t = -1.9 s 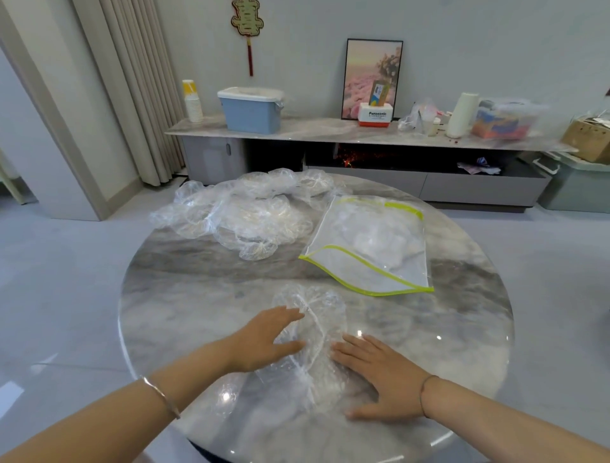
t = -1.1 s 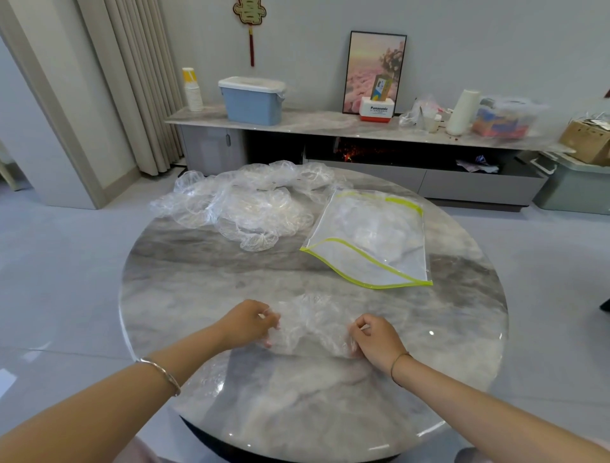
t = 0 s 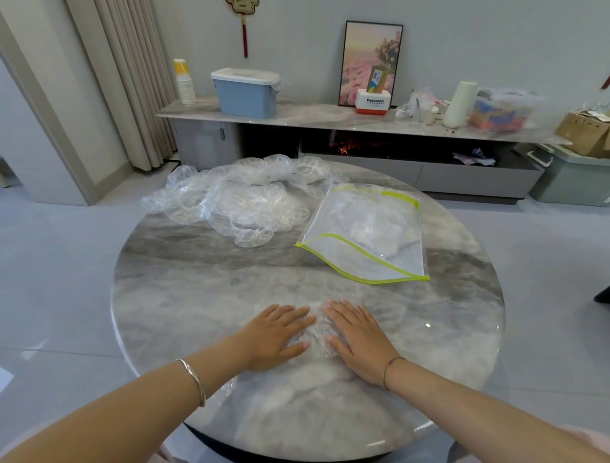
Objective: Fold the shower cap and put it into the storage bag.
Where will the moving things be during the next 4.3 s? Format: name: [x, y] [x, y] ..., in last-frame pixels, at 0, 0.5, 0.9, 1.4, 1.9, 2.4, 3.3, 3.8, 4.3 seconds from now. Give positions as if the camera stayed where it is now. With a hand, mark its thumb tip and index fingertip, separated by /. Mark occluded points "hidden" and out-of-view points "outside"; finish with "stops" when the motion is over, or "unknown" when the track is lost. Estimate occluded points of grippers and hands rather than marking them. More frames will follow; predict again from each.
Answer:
clear plastic shower cap: [318, 333] [309, 332] [311, 314] [313, 320] [315, 318] [314, 319] [323, 333] [326, 331] [312, 333]
left hand: [307, 343]/[316, 309] [284, 347]/[303, 314] [289, 328]/[285, 319] [295, 313]/[288, 302] [306, 347]/[313, 314] [304, 332]/[305, 322] [310, 348]/[309, 334] [311, 355]/[321, 318] [319, 354]/[317, 327]
right hand: [329, 333]/[321, 302] [315, 372]/[304, 335] [334, 318]/[332, 333] [336, 308]/[341, 303] [322, 342]/[318, 320] [320, 336]/[321, 321] [320, 322]/[334, 319] [333, 329]/[344, 319] [331, 350]/[317, 336]

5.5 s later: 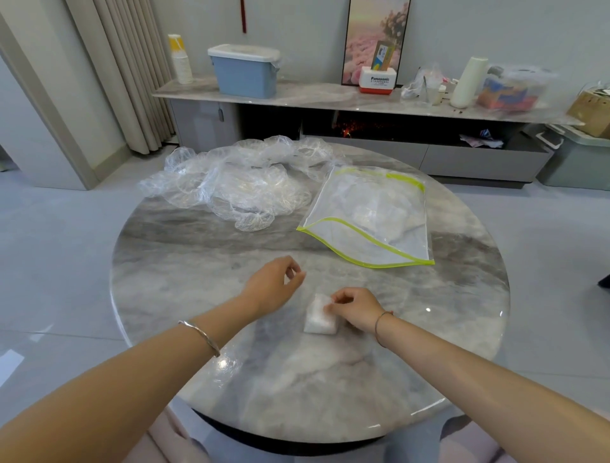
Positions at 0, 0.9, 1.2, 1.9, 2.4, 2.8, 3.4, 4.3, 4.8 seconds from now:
clear plastic shower cap: [321, 314] [347, 230] hidden hidden hidden hidden hidden hidden hidden
bunch of clear shower caps: [256, 194] [256, 194] [256, 194] [256, 194] [253, 193] [253, 220] [257, 264] [264, 268] [264, 268]
clear storage bag with green zipper: [371, 216] [384, 212] [377, 211] stops
left hand: [304, 271]/[298, 271] [354, 182]/[357, 181] [350, 179]/[357, 178] [274, 222]/[264, 203] [249, 231]/[245, 221] [246, 271]/[241, 257] [273, 261]/[273, 248] [323, 348]/[329, 312] [313, 307]/[307, 320]
right hand: [326, 309]/[330, 305] [347, 239]/[340, 223] [343, 229]/[342, 216] [310, 264]/[302, 253] [262, 215]/[263, 204] [268, 263]/[267, 246] [319, 302]/[310, 287] [375, 334]/[365, 327] [382, 302]/[383, 305]

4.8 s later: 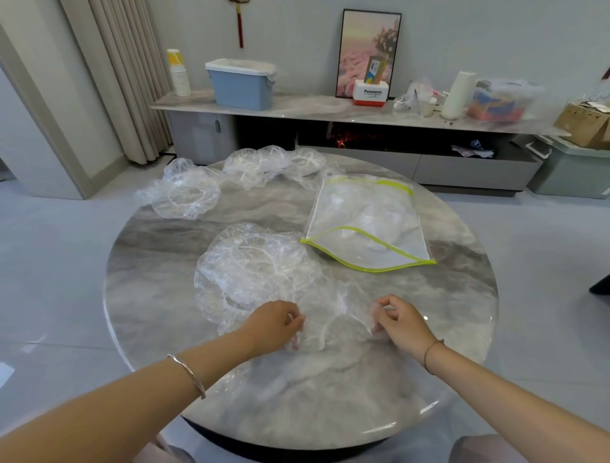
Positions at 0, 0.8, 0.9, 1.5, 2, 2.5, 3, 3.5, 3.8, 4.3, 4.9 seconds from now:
clear plastic shower cap: [335, 315] [341, 321] [340, 322] [338, 313] [336, 322] [345, 319] [343, 323] [347, 330] [353, 330] [338, 327] [339, 330]
left hand: [304, 315]/[298, 327] [324, 354]/[332, 306] [329, 353]/[331, 307] [333, 332]/[320, 317] [325, 315]/[314, 301] [342, 343]/[337, 321] [330, 319]/[330, 312] [329, 326]/[341, 310] [336, 350]/[345, 320] [323, 333]/[342, 319] [334, 326]/[326, 317]
right hand: [372, 309]/[373, 312] [368, 324]/[355, 299] [357, 324]/[349, 303] [358, 315]/[352, 327] [354, 315]/[345, 293] [358, 331]/[348, 307] [352, 342]/[354, 327] [355, 327]/[366, 328] [367, 322]/[380, 322] [355, 351]/[337, 329] [339, 323]/[348, 315]

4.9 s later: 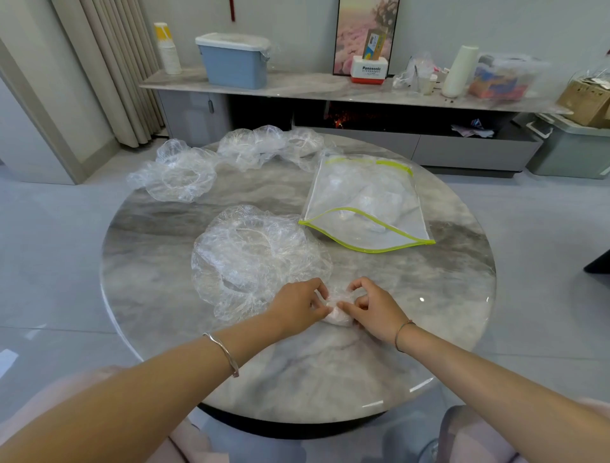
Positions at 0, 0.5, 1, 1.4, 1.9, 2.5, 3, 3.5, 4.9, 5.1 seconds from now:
clear plastic shower cap: [338, 309] [346, 285] [343, 227] hidden hidden hidden hidden hidden hidden hidden
clear plastic shower cap: hidden hidden hidden hidden hidden [297, 252] [335, 279] [347, 295] [336, 314] [337, 317]
left hand: [333, 306]/[325, 297] [318, 243]/[308, 224] [330, 202]/[328, 188] [334, 171]/[339, 167] [309, 222]/[302, 195] [277, 231]/[284, 227] [321, 314]/[324, 287] [314, 292]/[314, 304] [326, 307]/[318, 309] [320, 303]/[327, 290]
right hand: [338, 303]/[347, 295] [345, 284]/[358, 278] [355, 250]/[345, 225] [341, 213]/[339, 203] [329, 256]/[326, 239] [322, 273]/[323, 232] [367, 308]/[365, 307] [377, 287]/[383, 285] [355, 314]/[346, 292] [346, 365]/[336, 320]

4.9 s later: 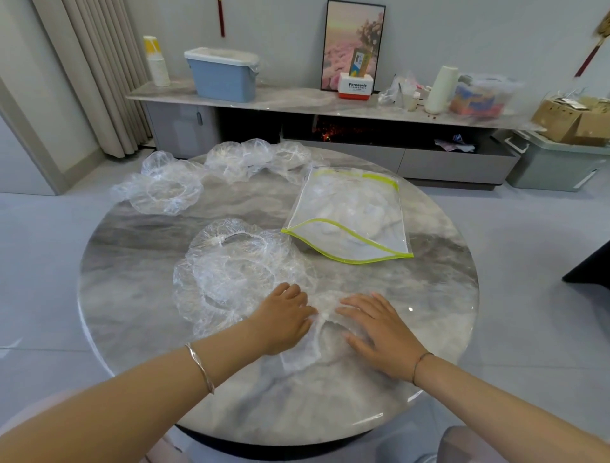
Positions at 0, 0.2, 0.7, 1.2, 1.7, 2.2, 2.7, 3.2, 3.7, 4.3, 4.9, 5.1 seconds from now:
clear plastic shower cap: [322, 329] [324, 332] [334, 309] [338, 317] [340, 314] [335, 315] [324, 320] [338, 324] [342, 325] [327, 326] stops
left hand: [313, 322]/[305, 324] [306, 318]/[314, 305] [302, 334]/[317, 308] [315, 315]/[310, 310] [332, 354]/[341, 314] [321, 332]/[321, 320] [314, 310]/[312, 300] [318, 347]/[330, 311] [328, 347]/[331, 318] [318, 343]/[327, 305] [328, 312]/[325, 291] [333, 326]/[331, 312]
right hand: [341, 330]/[333, 307] [332, 382]/[322, 335] [350, 322]/[342, 333] [361, 315]/[363, 330] [352, 318]/[353, 317] [342, 345]/[347, 325] [336, 323]/[356, 329] [335, 320]/[348, 312] [361, 310]/[359, 299] [329, 344]/[330, 318] [329, 316]/[342, 311] [330, 315]/[340, 314]

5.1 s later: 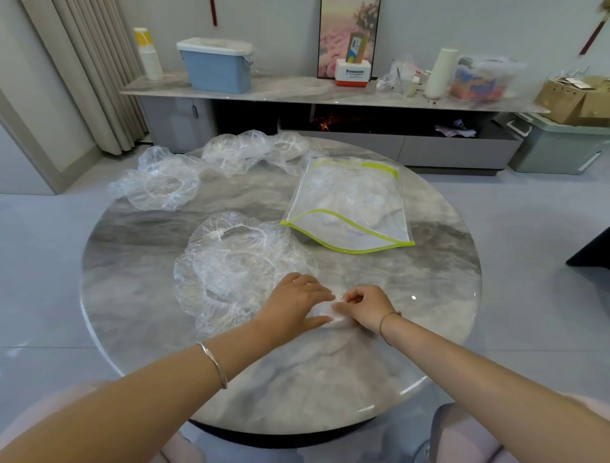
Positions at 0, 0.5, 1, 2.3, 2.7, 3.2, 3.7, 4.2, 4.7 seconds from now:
clear plastic shower cap: [331, 312] [334, 275] [327, 224] hidden hidden hidden hidden hidden hidden
clear plastic shower cap: hidden hidden hidden [276, 271] [290, 280] [320, 322] [336, 321] [336, 313] [323, 323]
left hand: [334, 316]/[332, 302] [326, 278]/[323, 256] [303, 206]/[303, 193] [286, 287]/[270, 254] [294, 312]/[292, 275] [308, 324]/[317, 321] [315, 349]/[321, 317] [316, 323]/[307, 330] [320, 312]/[309, 293]
right hand: [331, 306]/[342, 304] [346, 282]/[356, 275] [327, 240]/[326, 216] [299, 276]/[291, 263] [330, 280]/[328, 280] [363, 332]/[336, 319] [365, 310]/[371, 319] [353, 304]/[367, 312] [348, 301]/[361, 301]

